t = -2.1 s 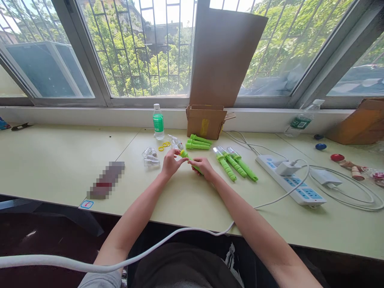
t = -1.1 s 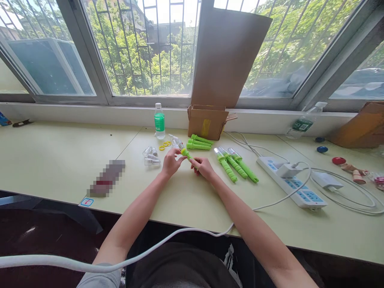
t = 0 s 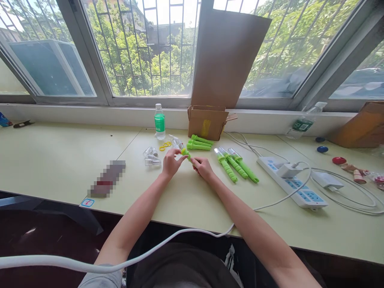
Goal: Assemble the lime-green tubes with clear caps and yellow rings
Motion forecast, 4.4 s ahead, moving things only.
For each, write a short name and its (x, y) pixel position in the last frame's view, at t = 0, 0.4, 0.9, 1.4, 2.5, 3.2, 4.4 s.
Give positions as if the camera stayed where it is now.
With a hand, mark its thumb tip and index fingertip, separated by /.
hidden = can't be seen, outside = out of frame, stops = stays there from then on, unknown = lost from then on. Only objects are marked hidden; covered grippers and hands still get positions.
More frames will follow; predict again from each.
right hand: (191, 159)/(195, 168) (191, 158)/(189, 165) (192, 157)/(188, 162) (191, 158)/(188, 164) (192, 157)/(192, 165) stops

